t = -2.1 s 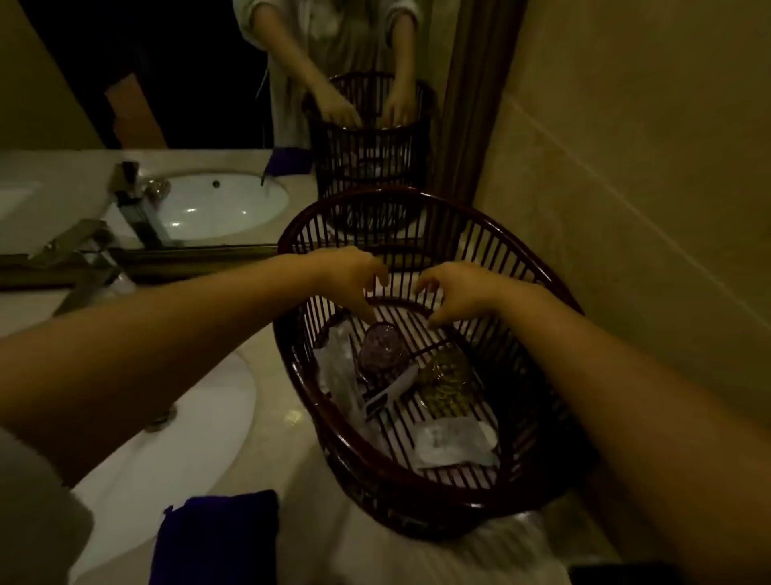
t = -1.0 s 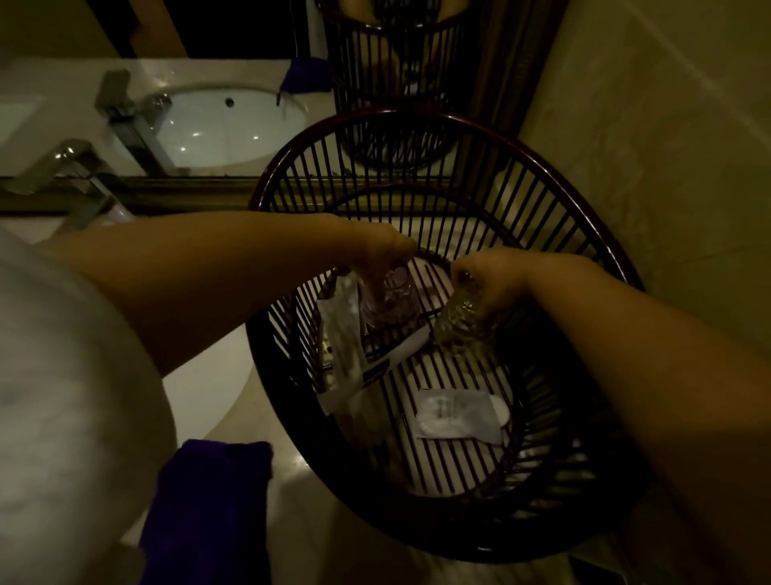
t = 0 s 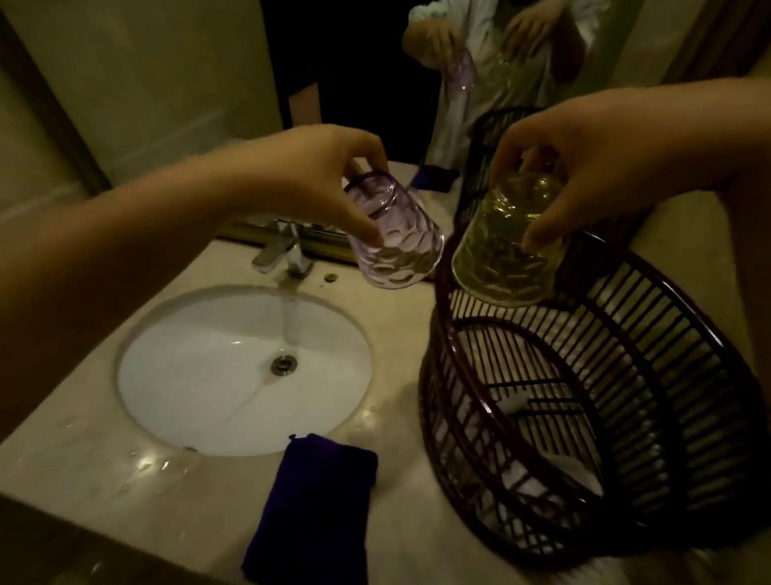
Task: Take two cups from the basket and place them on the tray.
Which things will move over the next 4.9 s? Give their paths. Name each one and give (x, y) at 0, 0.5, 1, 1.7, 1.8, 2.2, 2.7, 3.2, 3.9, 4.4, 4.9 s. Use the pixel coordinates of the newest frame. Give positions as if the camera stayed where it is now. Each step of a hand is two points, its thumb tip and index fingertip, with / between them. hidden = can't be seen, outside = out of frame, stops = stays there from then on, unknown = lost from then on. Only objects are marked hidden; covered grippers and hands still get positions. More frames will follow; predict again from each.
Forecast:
purple glass cup: (395, 232) outside outside outside outside (45, 206) (78, 207) (84, 212) (86, 216) (78, 214) (78, 214)
yellow glass cup: (511, 241) outside outside (15, 208) (23, 204) (67, 201) (96, 209) (102, 214) (112, 219) stops
left hand: (368, 241)/(382, 182) outside outside outside outside (53, 209)/(47, 191) (87, 206)/(79, 193) (91, 212)/(84, 199) (86, 221)/(78, 209) (64, 236)/(69, 227) (51, 258)/(75, 241)
right hand: (506, 256)/(469, 187) (64, 329)/(43, 257) outside (27, 218)/(51, 186) (33, 213)/(56, 184) (73, 207)/(94, 183) (99, 211)/(120, 192) (103, 218)/(122, 198) (106, 228)/(133, 212) (88, 223)/(114, 209) (77, 268)/(103, 256)

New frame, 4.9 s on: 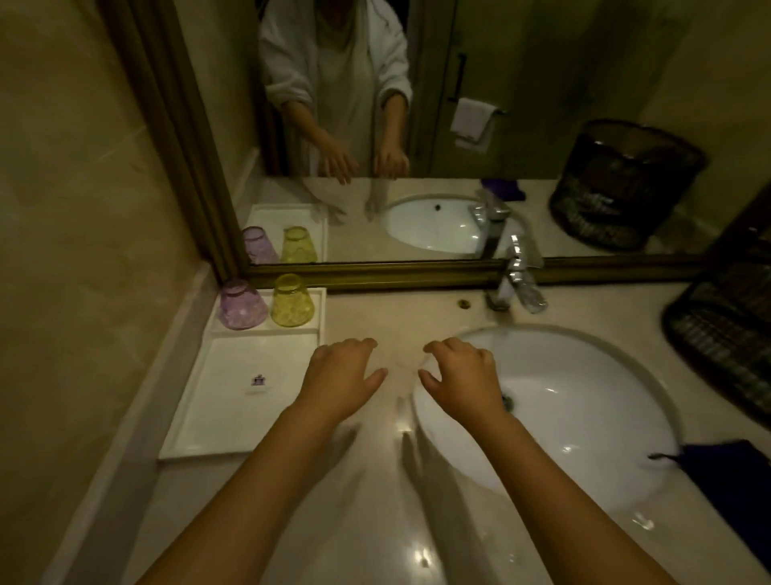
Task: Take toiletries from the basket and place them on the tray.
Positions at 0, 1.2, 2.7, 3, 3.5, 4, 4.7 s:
long white toothbrush packet: hidden hidden outside outside (747, 366) (750, 383) outside
left hand: (388, 362)/(377, 334) outside outside outside outside outside outside
right hand: (419, 364)/(424, 343) outside outside outside (745, 364)/(746, 364) (741, 377)/(750, 375) outside

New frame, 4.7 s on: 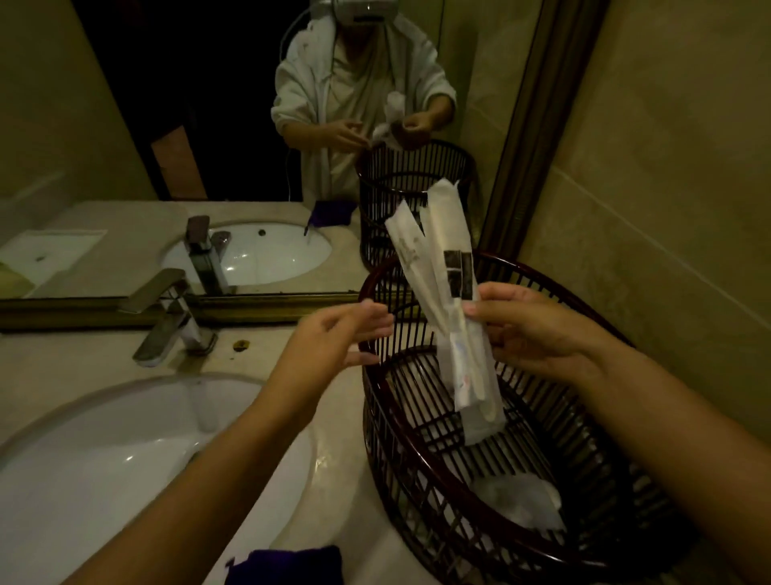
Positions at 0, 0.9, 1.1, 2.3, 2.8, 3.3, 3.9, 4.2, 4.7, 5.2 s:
long white toothbrush packet: (461, 302) (391, 283) (394, 298) (277, 346) (300, 373) (301, 380) (308, 380) (290, 388) (204, 574) outside
small white sachet: (518, 501) (518, 501) (518, 501) (518, 501) (511, 496) (532, 493) (428, 290) (317, 329) (195, 482) outside
left hand: (380, 303)/(396, 303) (376, 287)/(401, 297) (386, 296)/(397, 288) (271, 368)/(280, 362) (297, 393)/(307, 388) (297, 400)/(307, 396) (310, 399)/(317, 397) (294, 415)/(303, 412) (207, 552)/(206, 517) outside
right hand: (460, 313)/(453, 306) (393, 290)/(400, 290) (389, 289)/(395, 268) (528, 482)/(511, 471) (516, 484)/(508, 479) (534, 491)/(523, 472) (436, 306)/(431, 289) (330, 357)/(329, 318) (198, 485)/(197, 449) outside

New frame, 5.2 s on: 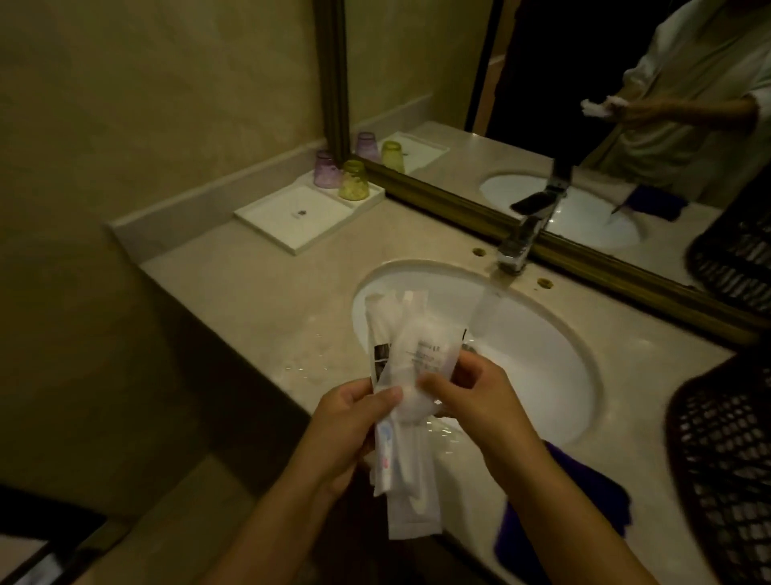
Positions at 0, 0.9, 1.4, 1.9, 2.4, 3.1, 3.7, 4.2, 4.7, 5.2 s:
long white toothbrush packet: (392, 404) (241, 309) (240, 258) (233, 227) (244, 226) (260, 231) (265, 221) (262, 218) (255, 218) (254, 221)
small white sachet: (422, 362) (235, 252) (239, 206) (224, 175) (237, 172) (259, 175) (243, 144) (249, 152) (269, 177) (257, 164)
small round white soap: hidden hidden (283, 232) (275, 209) (332, 206) stops
left hand: (392, 388)/(399, 380) (250, 295)/(256, 292) (247, 248)/(253, 252) (238, 222)/(246, 230) (249, 223)/(253, 230) (265, 225)/(269, 240) (267, 217)/(274, 227) (257, 227)/(269, 221) (254, 229)/(260, 218) (251, 230)/(260, 224)
right hand: (409, 374)/(405, 357) (268, 289)/(265, 284) (289, 236)/(286, 228) (275, 215)/(288, 200) (335, 210)/(333, 202) (340, 217)/(340, 202) (280, 209)/(281, 206) (301, 202)/(300, 196) (307, 226)/(331, 209) (290, 232)/(300, 226)

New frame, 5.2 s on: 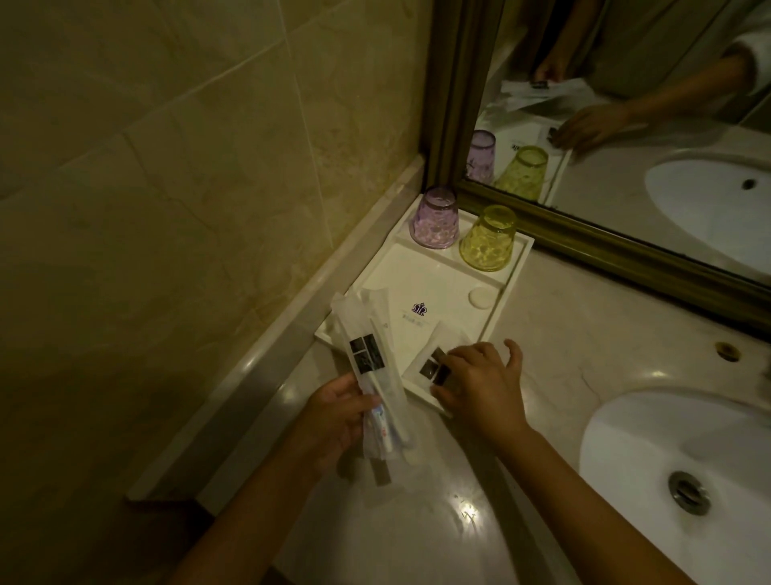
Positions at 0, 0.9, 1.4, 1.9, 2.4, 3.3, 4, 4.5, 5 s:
long white toothbrush packet: (372, 375) (377, 377) (349, 383) (342, 390) (343, 396) (377, 367) (394, 304) stops
long white packet with grey label: hidden hidden (426, 287) (391, 302) (379, 298) (372, 291) stops
long white toothbrush packet: hidden hidden hidden hidden (350, 355) (362, 428) (343, 385) (343, 382) (389, 365)
left hand: (377, 401)/(383, 378) (379, 397)/(376, 386) (351, 405)/(344, 391) (346, 417)/(339, 402) (346, 421)/(337, 405) (365, 392)/(368, 393) (332, 402)/(334, 388) (333, 398)/(332, 384) (376, 379)/(400, 374)
right hand: (433, 379)/(439, 355) (392, 386)/(399, 388) (434, 295)/(434, 294) (394, 287)/(399, 302) (372, 319)/(389, 274) (378, 365)/(379, 370) (394, 303)/(418, 276) (363, 331)/(386, 288) (390, 342)/(375, 330)

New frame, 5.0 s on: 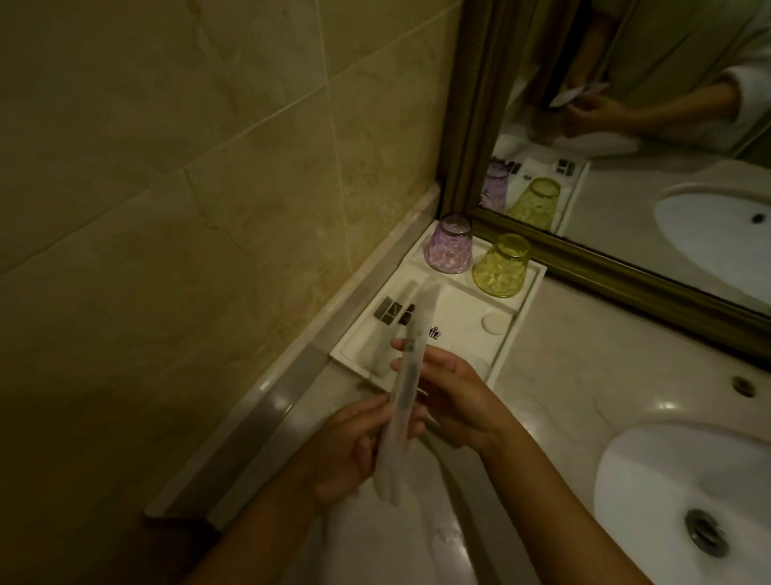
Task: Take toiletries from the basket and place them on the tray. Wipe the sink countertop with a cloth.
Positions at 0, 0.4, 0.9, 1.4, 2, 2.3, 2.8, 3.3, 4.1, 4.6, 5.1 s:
long white toothbrush packet: (406, 388) (425, 364) (426, 336) (430, 339) stops
left hand: (393, 402)/(416, 398) (402, 406)/(404, 396) (412, 399)/(411, 353) (416, 413)/(412, 371) (410, 422)/(416, 374) (418, 422)/(426, 367) outside/(562, 535) outside outside outside outside
right hand: (408, 366)/(393, 354) (440, 338)/(441, 345) (435, 314)/(448, 320) (426, 339)/(446, 296) (424, 344)/(447, 308) (450, 359)/(464, 325) outside outside outside outside outside

